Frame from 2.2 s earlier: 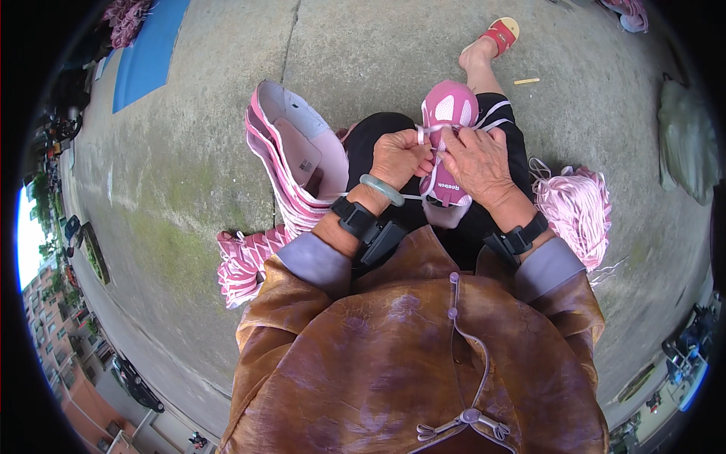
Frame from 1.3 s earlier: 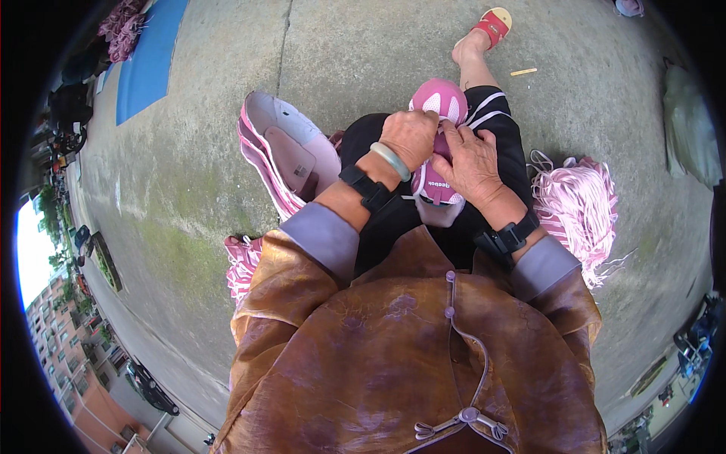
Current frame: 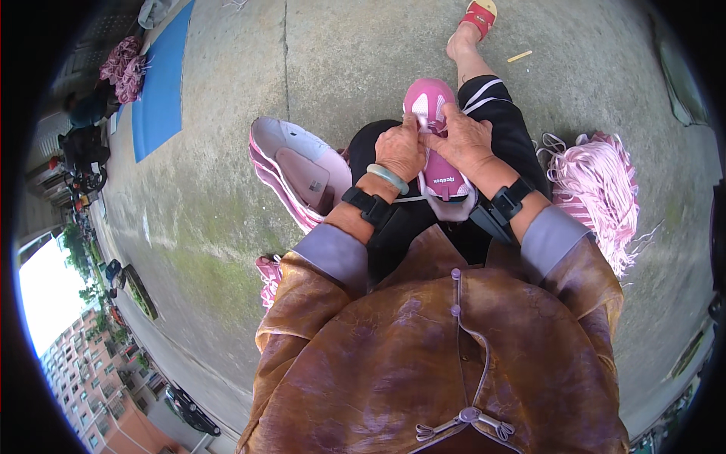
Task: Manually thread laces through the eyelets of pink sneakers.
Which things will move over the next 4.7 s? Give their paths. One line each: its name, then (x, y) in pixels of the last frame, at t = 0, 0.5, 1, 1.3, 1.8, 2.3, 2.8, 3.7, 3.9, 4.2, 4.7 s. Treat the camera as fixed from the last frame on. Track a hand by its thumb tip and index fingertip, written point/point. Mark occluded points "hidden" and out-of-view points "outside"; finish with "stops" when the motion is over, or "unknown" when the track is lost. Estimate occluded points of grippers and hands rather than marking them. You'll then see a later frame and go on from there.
pale pink shoelace: (429, 128) (435, 125) (427, 136) (428, 130) (461, 144) (475, 136) (452, 145) (470, 161) (469, 168) (452, 151) (454, 147)
left hand: (417, 143)/(412, 117) (422, 138)/(427, 124) (423, 138)/(427, 128) (427, 139)/(428, 134) (425, 134)/(417, 103) (422, 136)/(422, 115) (420, 144)/(424, 129) (420, 147)/(412, 129) (413, 151)/(409, 134) (417, 153)/(415, 134) (426, 155)/(428, 133)
right hand: (430, 138)/(444, 116) (445, 133)/(446, 118) (435, 144)/(433, 142) (435, 134)/(435, 134) (513, 185)/(523, 193) (575, 220)/(584, 208) (459, 158)/(466, 158) (575, 243)/(573, 236) (532, 216)/(537, 200) (459, 181)/(460, 124) (468, 148)/(466, 118)

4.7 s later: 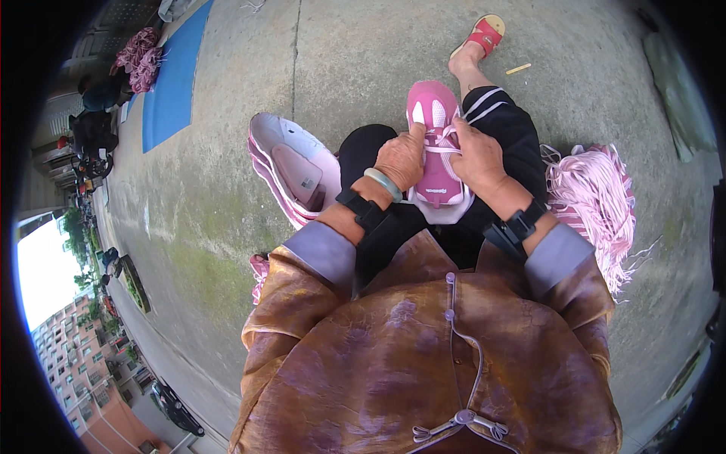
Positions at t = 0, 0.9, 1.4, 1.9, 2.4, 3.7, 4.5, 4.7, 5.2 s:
pale pink shoelace: (442, 148) (448, 149) (449, 149) (457, 147) (456, 140) (456, 130) (455, 129) stops
left hand: (416, 156)/(419, 135) (428, 141)/(431, 136) (432, 134)/(427, 124) (442, 139)/(440, 131) (446, 147)/(445, 141) (436, 147)/(437, 131) (434, 141)/(435, 136) (436, 138)/(435, 133) (433, 141)/(430, 138)
right hand: (456, 150)/(455, 120) (464, 160)/(447, 136) (462, 156)/(450, 128) (459, 156)/(460, 125) (452, 155)/(456, 125) (452, 150)/(451, 136) (455, 148)/(450, 139) (457, 145)/(450, 135) (457, 147)/(445, 139)

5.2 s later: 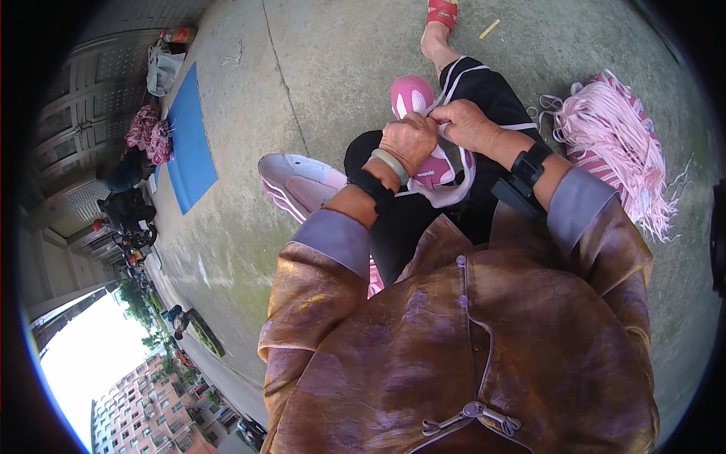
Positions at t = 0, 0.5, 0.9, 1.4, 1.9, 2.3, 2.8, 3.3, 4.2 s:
pink sneaker upper: (429, 142) (425, 141) (427, 143) (427, 143) (423, 141) (417, 143) (410, 147) stops
pale pink shoelace: (433, 113) (426, 108) (431, 113) (430, 116) (425, 123) (421, 120) (430, 129) (454, 122) (412, 111)
left hand: (422, 131)/(419, 129) (423, 129)/(420, 124) (426, 133)/(423, 131) (427, 134)/(424, 132) (398, 154)/(393, 154) (233, 244)/(242, 253) (370, 168)/(385, 182) (384, 174)/(389, 177) (395, 173)/(399, 175)
right hand: (447, 129)/(434, 125) (434, 120)/(424, 118) (440, 126)/(426, 121) (442, 134)/(429, 124) (439, 123)/(437, 116) (429, 130)/(434, 121) (455, 134)/(458, 132) (510, 112)/(512, 110) (407, 115)/(409, 109)

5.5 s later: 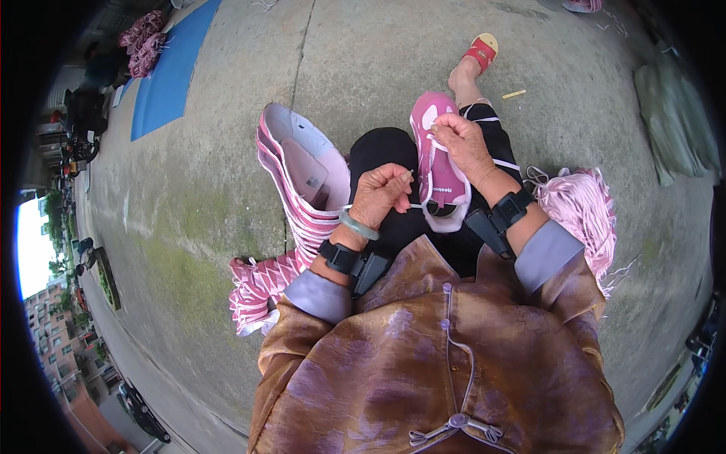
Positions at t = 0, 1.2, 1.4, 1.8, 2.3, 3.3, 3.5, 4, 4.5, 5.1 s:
pale pink shoelace: (440, 138) (439, 137) (444, 144) (447, 145) (443, 143) (462, 135) (470, 124) (464, 130) (472, 136) (448, 142)
left hand: (408, 174)/(412, 181) (402, 170)/(408, 179) (401, 170)/(404, 178) (383, 147)/(375, 121) (439, 172)/(436, 171) (422, 145)/(419, 140) (422, 143)/(419, 139) (423, 144)/(422, 136) (423, 141)/(421, 134) (430, 141)/(427, 139)
right hand: (433, 128)/(431, 131) (432, 131)/(429, 124) (444, 122)/(436, 121) (463, 136)/(457, 128) (460, 142)/(451, 132) (472, 130)/(474, 129) (486, 99)/(479, 97) (490, 120)/(490, 118) (517, 134)/(508, 122) (448, 166)/(455, 142)

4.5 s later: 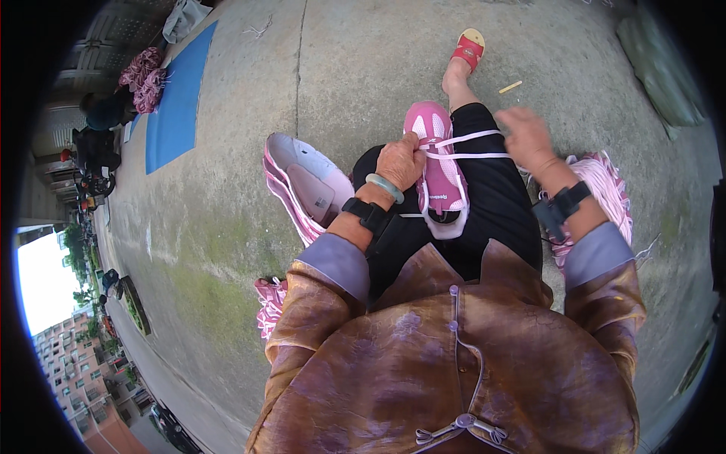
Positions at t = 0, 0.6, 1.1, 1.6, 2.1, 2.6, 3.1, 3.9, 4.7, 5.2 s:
pale pink shoelace: (467, 138) (445, 148) (385, 135) (404, 145) (435, 149) (322, 177) (341, 181) (302, 188) (493, 167) (580, 219)
left hand: (420, 151)/(417, 144) (426, 150)/(425, 149) (315, 116)/(320, 119) (390, 130)/(384, 133) (422, 151)/(419, 142) (200, 224)/(192, 218) (417, 155)/(416, 141) (207, 210)/(202, 202) (269, 168)/(266, 162) (466, 172)/(466, 162)
right hand: (511, 130)/(501, 119) (446, 173)/(449, 148) (442, 180)/(451, 147) (443, 178)/(454, 163) (439, 180)/(452, 165) (437, 178)/(449, 164) (439, 179)/(449, 164) (437, 178)/(449, 166) (653, 234)/(654, 237) (704, 314)/(704, 307)

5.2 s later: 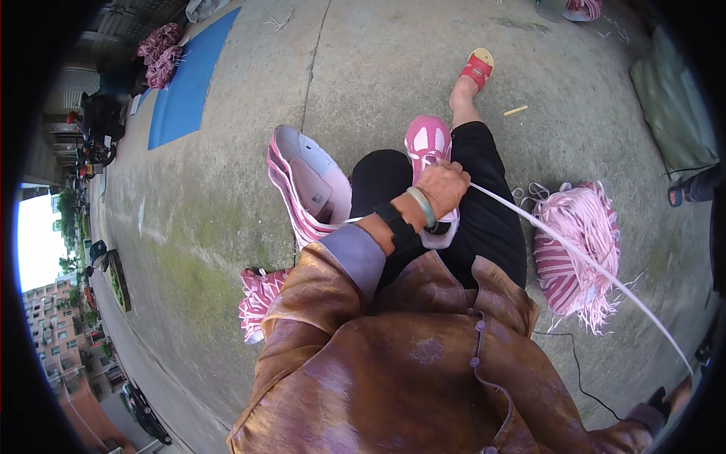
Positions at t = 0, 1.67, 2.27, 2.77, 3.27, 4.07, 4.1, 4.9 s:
pale pink shoelace: (567, 243) hidden (550, 132) (533, 146) stops
pale pink shoelace: hidden hidden hidden hidden hidden (568, 206) (568, 206) (547, 212)
left hand: (462, 185)/(463, 175) (394, 205)/(393, 204) (388, 216)/(388, 217) (382, 213)/(379, 219) (377, 212)/(374, 219) (380, 214)/(376, 220) (379, 213)/(376, 220) (478, 210)/(478, 167)

